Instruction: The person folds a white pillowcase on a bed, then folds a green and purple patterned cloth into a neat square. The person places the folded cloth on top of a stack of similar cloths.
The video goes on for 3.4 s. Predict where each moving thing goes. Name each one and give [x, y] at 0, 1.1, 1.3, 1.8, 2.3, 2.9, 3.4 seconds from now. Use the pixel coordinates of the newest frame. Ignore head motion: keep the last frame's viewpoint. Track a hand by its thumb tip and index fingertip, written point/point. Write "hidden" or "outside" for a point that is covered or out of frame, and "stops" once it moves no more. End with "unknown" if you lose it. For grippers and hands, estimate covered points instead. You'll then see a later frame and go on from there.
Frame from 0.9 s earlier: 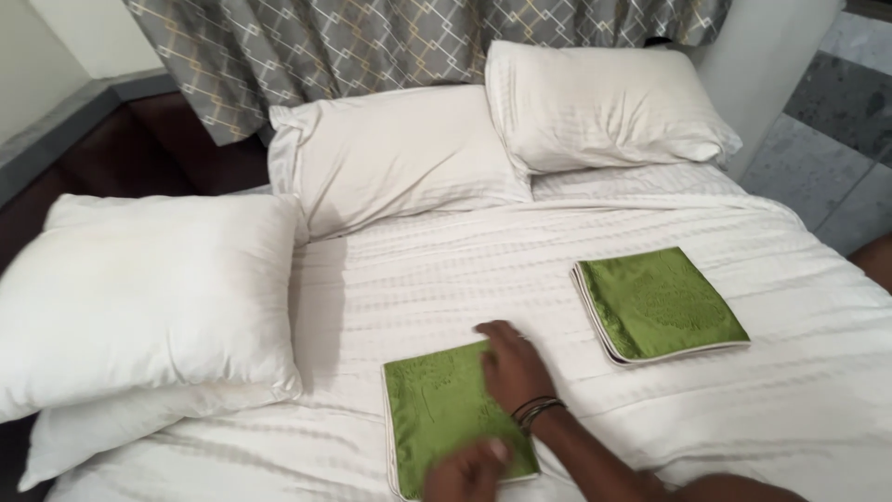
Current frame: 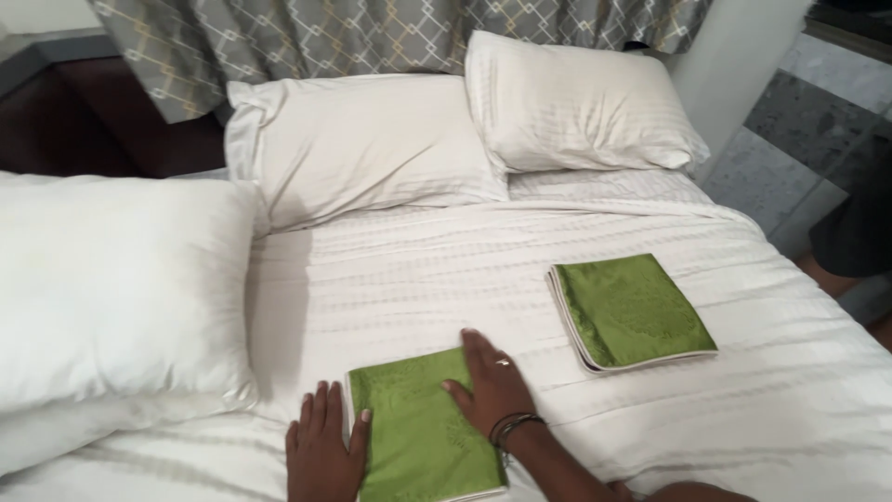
folded green satin cloth: [422, 425] [470, 369] [551, 320] [625, 288] [629, 283] [631, 291] [628, 291]
left hand: [363, 413]/[331, 383] [415, 395]/[407, 371] [492, 344]/[480, 325] [595, 296]/[573, 281] [600, 296]/[572, 278] [596, 290]/[575, 294] [599, 290]/[575, 286]
right hand: [447, 384]/[469, 331] [506, 342]/[505, 330] [586, 289]/[589, 268] [667, 272]/[676, 260] [681, 269]/[690, 262] [681, 280]/[697, 274] [679, 275]/[687, 270]

